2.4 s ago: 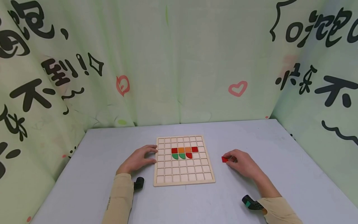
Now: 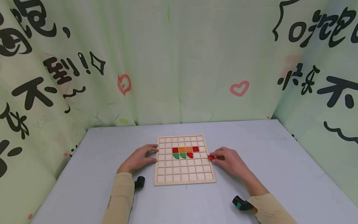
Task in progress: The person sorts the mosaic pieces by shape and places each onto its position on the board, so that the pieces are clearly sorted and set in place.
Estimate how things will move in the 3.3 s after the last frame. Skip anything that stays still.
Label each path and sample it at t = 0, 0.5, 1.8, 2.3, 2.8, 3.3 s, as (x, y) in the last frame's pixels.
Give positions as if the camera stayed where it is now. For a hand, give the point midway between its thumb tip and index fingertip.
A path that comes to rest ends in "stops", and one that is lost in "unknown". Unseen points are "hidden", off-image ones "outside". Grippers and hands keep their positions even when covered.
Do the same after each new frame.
red quarter-circle mosaic piece: (211, 157) (201, 156) (196, 154) (196, 154) (196, 154) hidden
right hand: (216, 157) (205, 155) (201, 154) stops

